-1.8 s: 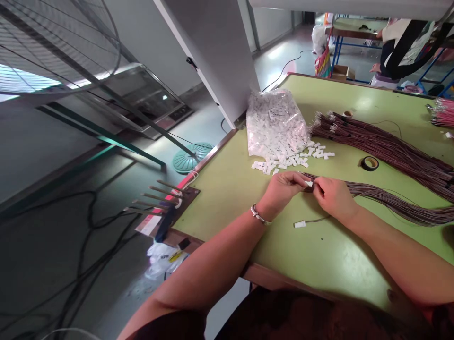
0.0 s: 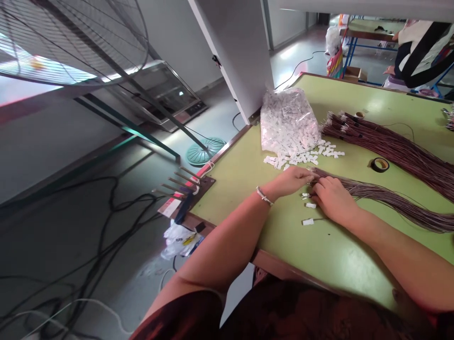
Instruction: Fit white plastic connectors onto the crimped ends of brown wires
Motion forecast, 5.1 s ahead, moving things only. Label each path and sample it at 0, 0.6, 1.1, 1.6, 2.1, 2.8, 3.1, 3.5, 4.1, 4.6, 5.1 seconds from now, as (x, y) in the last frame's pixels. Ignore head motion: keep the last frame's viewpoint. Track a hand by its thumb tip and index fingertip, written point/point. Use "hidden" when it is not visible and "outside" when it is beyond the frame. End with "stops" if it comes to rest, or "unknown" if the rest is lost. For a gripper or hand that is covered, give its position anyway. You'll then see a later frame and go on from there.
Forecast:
white plastic connector: (311, 205) (311, 205) (315, 186) (319, 213) (315, 200) stops
white plastic connector: hidden hidden hidden hidden (281, 162) (304, 173) (312, 178) (312, 178) (316, 180) (318, 182) (315, 213)
left hand: (315, 178)/(319, 179) (293, 173)/(296, 175) (302, 182)/(306, 185) (312, 218)/(317, 223) (284, 169)/(285, 172) (304, 167)/(305, 172) (315, 172)/(311, 176) (315, 173)/(311, 177) (316, 180)/(314, 180) (319, 183)/(319, 182) (311, 208)/(314, 209)
right hand: (314, 196)/(316, 194) (315, 193)/(313, 183) (326, 171)/(325, 174) (316, 192)/(317, 188) (320, 181)/(319, 183) (324, 182)/(330, 186) (324, 181)/(331, 187) (324, 182)/(330, 188) (322, 183)/(325, 187) (324, 184)/(327, 188) (321, 180)/(321, 182)

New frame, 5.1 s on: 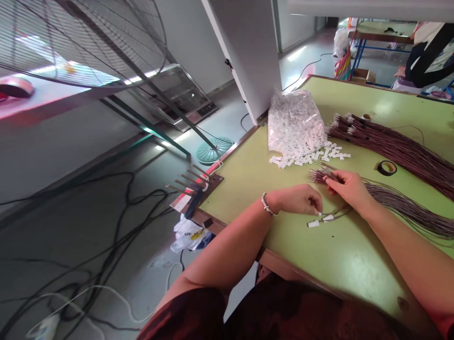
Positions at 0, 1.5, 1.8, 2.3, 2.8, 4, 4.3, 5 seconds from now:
white plastic connector: (319, 214) (312, 199) stops
left hand: (316, 209)/(318, 210) (317, 180)/(321, 179) (313, 174)/(316, 175) (319, 181)/(319, 180) (322, 182)/(321, 180) (324, 184)/(322, 186) (326, 183)/(323, 182) (329, 186)/(323, 185)
right hand: (326, 182)/(326, 183) (331, 183)/(334, 187) (331, 182)/(336, 188) (332, 185)/(336, 190) (328, 181)/(331, 184) (330, 185)/(333, 191) stops

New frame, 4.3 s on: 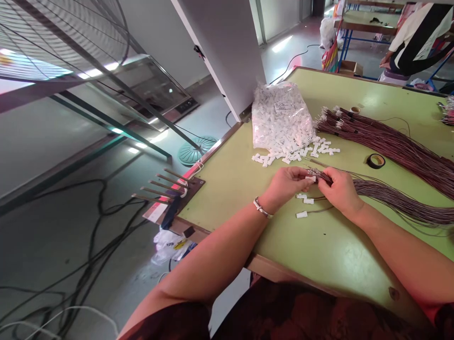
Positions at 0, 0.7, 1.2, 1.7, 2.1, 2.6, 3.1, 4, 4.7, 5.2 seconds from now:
white plastic connector: (312, 179) (311, 181) (310, 179) (310, 179) (312, 191) (301, 195) stops
white plastic connector: hidden hidden hidden hidden hidden hidden hidden (286, 169) (311, 177) (311, 178)
left hand: (316, 181)/(313, 179) (319, 183)/(313, 182) (315, 179)/(311, 185) (316, 179)/(312, 185) (316, 197)/(314, 198) (250, 157)/(255, 157) (289, 166)/(282, 172) (288, 172)/(289, 170) (307, 174)/(305, 173) (311, 178)/(308, 174)
right hand: (322, 181)/(323, 184) (323, 185)/(324, 186) (324, 185)/(323, 187) (323, 184)/(323, 187) (322, 174)/(325, 182) (323, 177)/(320, 173) (322, 178)/(324, 181) (323, 178)/(330, 184) stops

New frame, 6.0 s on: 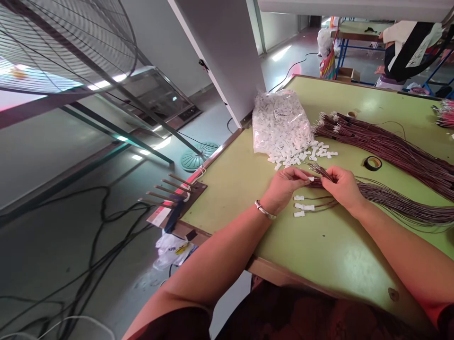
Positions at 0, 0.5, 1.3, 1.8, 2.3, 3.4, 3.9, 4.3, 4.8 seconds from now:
white plastic connector: (311, 178) (313, 182) (308, 185) (309, 184) (323, 232) hidden hidden hidden hidden
white plastic connector: hidden hidden hidden hidden hidden (292, 176) (294, 175) (310, 178) (312, 181)
left hand: (311, 182)/(305, 182) (316, 185)/(308, 185) (316, 187)/(311, 188) (314, 186)/(311, 188) (317, 225)/(327, 234) (292, 180)/(296, 179) (294, 178)/(298, 175) (308, 179)/(305, 177) (313, 183)/(312, 179)

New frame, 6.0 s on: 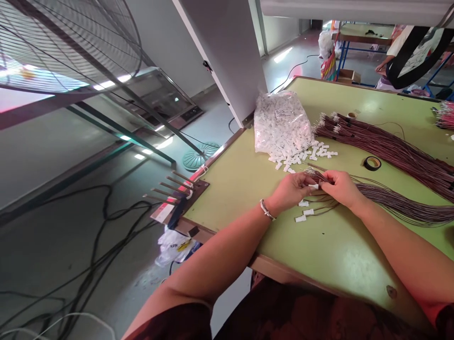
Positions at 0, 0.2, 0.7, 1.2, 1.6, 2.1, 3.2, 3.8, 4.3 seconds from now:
white plastic connector: (314, 187) (322, 222) hidden hidden hidden hidden hidden hidden hidden
white plastic connector: hidden hidden (292, 171) (303, 173) (304, 175) (305, 174) (309, 182) hidden hidden
white plastic connector: hidden hidden hidden hidden hidden hidden hidden (287, 168) (299, 172)
left hand: (317, 191)/(317, 191) (317, 222)/(321, 221) (291, 174)/(296, 175) (302, 173)/(301, 172) (303, 173)/(302, 174) (311, 178)/(306, 173) (317, 185)/(309, 183) (287, 169)/(290, 168) (299, 171)/(302, 171)
right hand: (320, 182)/(322, 186) (320, 178)/(319, 175) (318, 180)/(321, 185) (320, 178)/(326, 185) (322, 177)/(331, 185) (324, 179)/(321, 181) (320, 185)/(319, 188) (317, 179)/(318, 177) (320, 177)/(322, 182)

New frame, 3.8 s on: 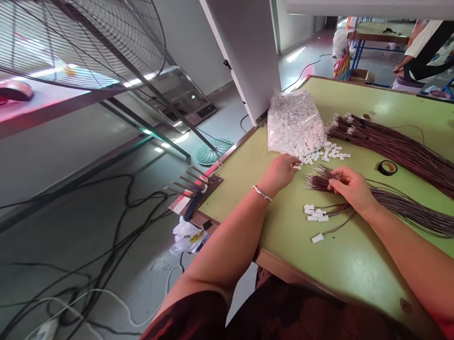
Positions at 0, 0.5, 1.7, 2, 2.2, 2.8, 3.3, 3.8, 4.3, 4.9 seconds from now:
white plastic connector: (298, 167) (311, 173) (321, 179) (324, 180) (324, 182) (322, 181) (325, 183) (317, 182) (325, 180) (324, 181)
left hand: (298, 169)/(301, 168) (311, 172)/(314, 172) (324, 180)/(320, 180) (327, 180)/(321, 182) (328, 182)/(322, 184) (327, 180)/(319, 181) (330, 183)/(321, 182) (323, 176)/(318, 180) (327, 181)/(321, 180) (329, 182)/(320, 180)
right hand: (329, 181)/(330, 179) (332, 179)/(334, 184) (336, 184)/(333, 182) (332, 185)/(331, 188) (332, 187)/(330, 188) (332, 186)/(332, 187) (331, 184)/(333, 188) (333, 182)/(327, 182) (332, 182)/(328, 183) (332, 184)/(329, 186)

